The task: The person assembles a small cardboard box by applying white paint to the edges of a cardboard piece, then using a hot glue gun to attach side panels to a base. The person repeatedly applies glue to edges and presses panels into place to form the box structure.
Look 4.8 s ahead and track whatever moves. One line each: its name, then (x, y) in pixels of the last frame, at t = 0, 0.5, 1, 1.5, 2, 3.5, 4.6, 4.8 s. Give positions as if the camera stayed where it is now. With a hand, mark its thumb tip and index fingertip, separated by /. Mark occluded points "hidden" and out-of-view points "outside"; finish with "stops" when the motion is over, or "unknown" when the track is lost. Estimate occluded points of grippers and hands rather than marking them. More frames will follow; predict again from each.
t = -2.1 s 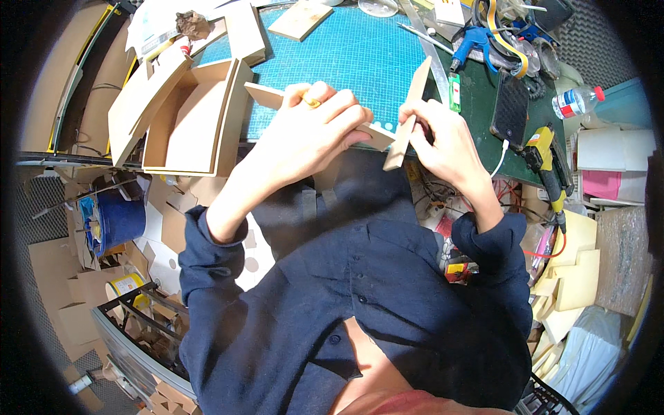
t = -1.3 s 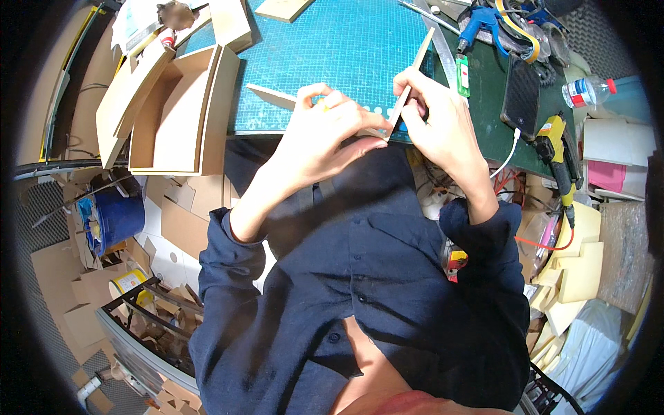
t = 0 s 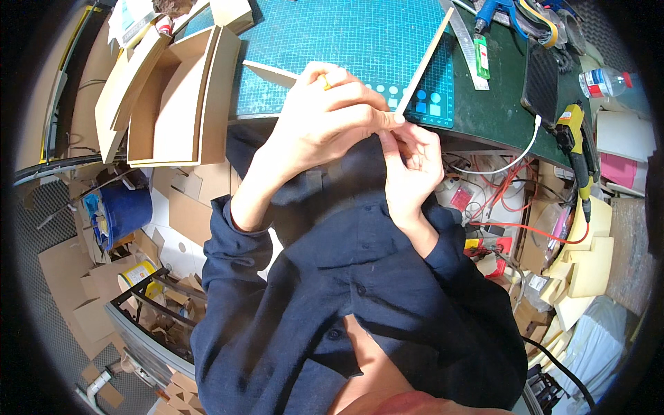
short cardboard panel: (316, 89) (313, 86) (313, 86) (314, 87) (312, 88) (311, 101) (309, 103) (310, 92)
long cardboard panel: (425, 62) (423, 62) (423, 61) (423, 61) (421, 62) (403, 76) (405, 71) (415, 67)
left hand: (373, 123)/(395, 116) (372, 121)/(392, 116) (373, 128)/(390, 118) (373, 129)/(387, 119) (372, 131)/(390, 121) (361, 164)/(368, 154) (358, 156)/(369, 148) (371, 140)/(376, 134)
right hand: (380, 135)/(400, 120) (379, 133)/(389, 128) (379, 132)/(392, 129) (376, 131)/(391, 130) (374, 135)/(389, 134) (524, 163)/(525, 165) (523, 163)/(525, 165) (525, 176)/(528, 177)

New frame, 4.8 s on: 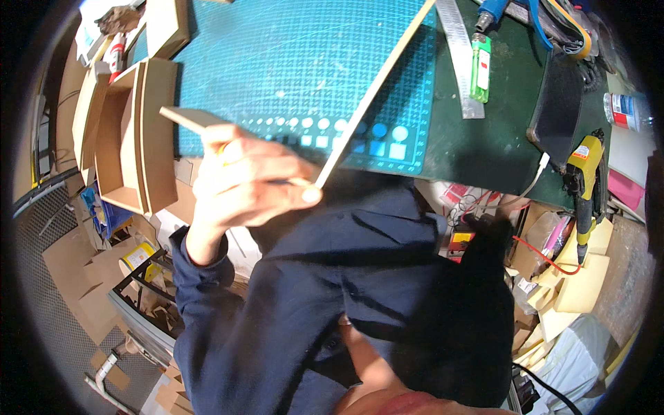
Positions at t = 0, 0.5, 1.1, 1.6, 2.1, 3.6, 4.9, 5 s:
long cardboard panel: (375, 88) (375, 90) (368, 81) (367, 82) (363, 85) stops
left hand: (313, 188)/(311, 192) (311, 172)/(326, 170) (307, 164)/(318, 167) (307, 164)/(317, 164) (306, 166)/(312, 166) (303, 161)/(313, 162) stops
right hand: (524, 182)/(527, 183) (347, 179)/(369, 159) (326, 160)/(340, 160) (327, 161)/(340, 158) (326, 159)/(340, 157) (328, 159)/(337, 153) (324, 157)/(338, 152) (335, 161)/(344, 155)

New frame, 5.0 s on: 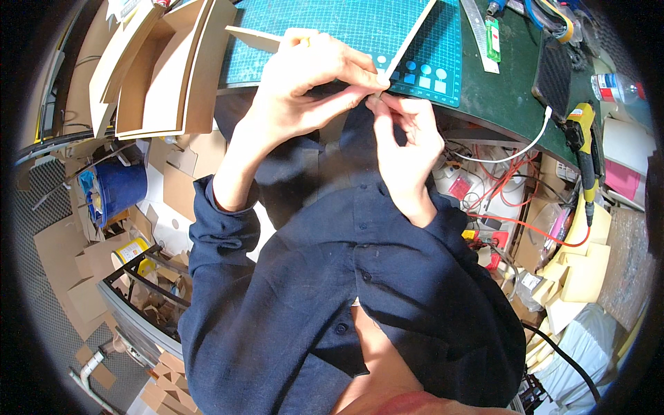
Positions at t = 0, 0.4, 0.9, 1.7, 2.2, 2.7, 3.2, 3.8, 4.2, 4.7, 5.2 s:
yellow and black nail gun: (583, 133) (583, 133) (582, 135) (467, 151) (451, 142) (451, 142) (448, 143) (452, 143) stops
right hand: (377, 107)/(388, 101) (596, 170)/(610, 156) (582, 155)/(596, 131) (435, 160)/(450, 138) (420, 151)/(430, 127) stops

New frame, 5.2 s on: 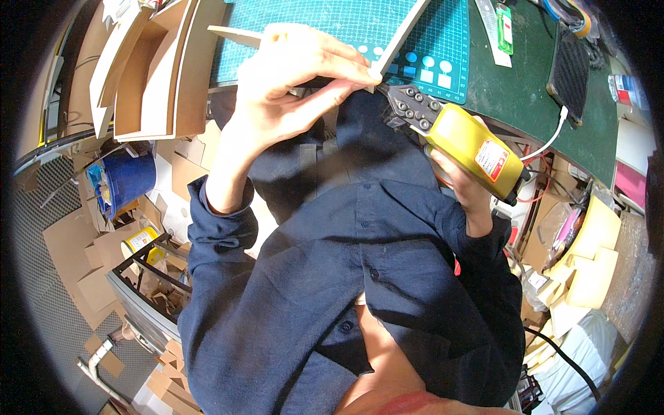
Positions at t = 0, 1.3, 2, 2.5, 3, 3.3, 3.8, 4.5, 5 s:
short cardboard panel: (288, 47) (287, 46) (286, 45) (286, 45) (264, 13) outside outside outside outside
long cardboard panel: (403, 33) (402, 32) (416, 6) (416, 6) outside outside (352, 49) (344, 51) (328, 61)
short cardboard panel: hidden hidden outside outside outside outside outside outside (511, 54)
yellow and black nail gun: (463, 142) (464, 141) (609, 214) (601, 146) (597, 138) (607, 151) stops
left hand: (347, 82)/(366, 74) (348, 79)/(365, 74) (354, 127)/(354, 92) (342, 86)/(372, 78) (332, 32)/(367, 29) (313, 53)/(311, 34) (268, 48)/(269, 32) (267, 46)/(266, 29) (253, 50)/(252, 26)
right hand: (421, 151)/(436, 123) (422, 150)/(443, 121) (603, 231)/(619, 212) (603, 166)/(613, 147) (595, 169)/(612, 139) unknown

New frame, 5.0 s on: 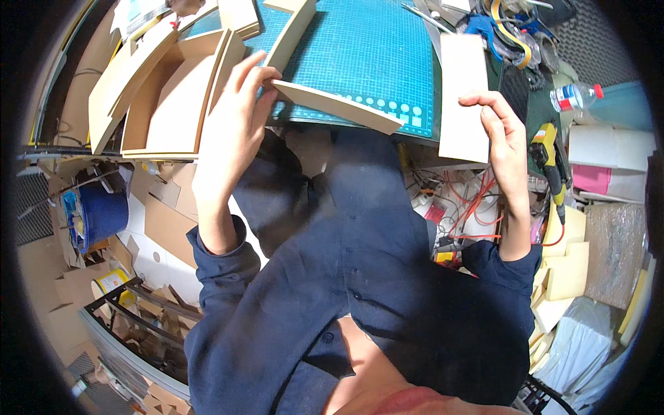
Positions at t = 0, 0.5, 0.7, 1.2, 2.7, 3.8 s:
short cardboard panel: (290, 36) (298, 40) (298, 42) (298, 43) (291, 49) (289, 53)
short cardboard panel: (464, 96) (425, 87) (422, 82) (422, 81) (414, 88) (412, 88)
left hand: (275, 91)/(278, 70) (394, 143)/(395, 117) (393, 140)/(394, 120) (385, 135)/(398, 127) (376, 133)/(394, 127) (374, 131)/(392, 126)
right hand: (482, 106)/(466, 90) (412, 92)/(416, 93) (407, 92)/(413, 94) (407, 83)/(409, 80) (370, 142)/(382, 142) (385, 149)/(389, 143)

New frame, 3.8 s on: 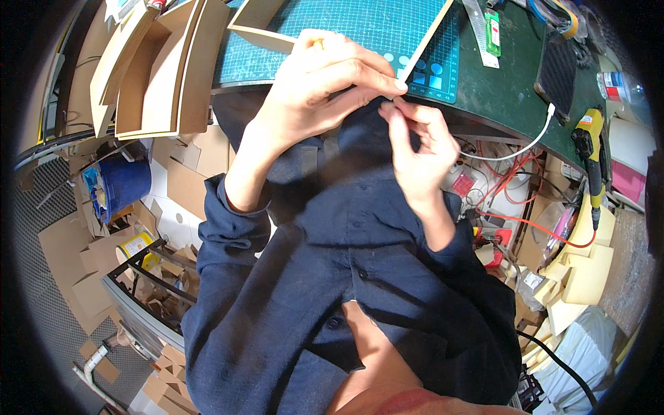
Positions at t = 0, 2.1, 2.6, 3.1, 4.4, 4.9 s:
short cardboard panel: (426, 39) (419, 45) stops
yellow and black nail gun: (591, 139) (463, 148) (464, 147) (467, 146) stops
right hand: (396, 114)/(401, 107) (430, 152)/(442, 129) (427, 152)/(440, 131) (430, 152)/(443, 130) (434, 151)/(450, 125) (432, 152)/(446, 125)

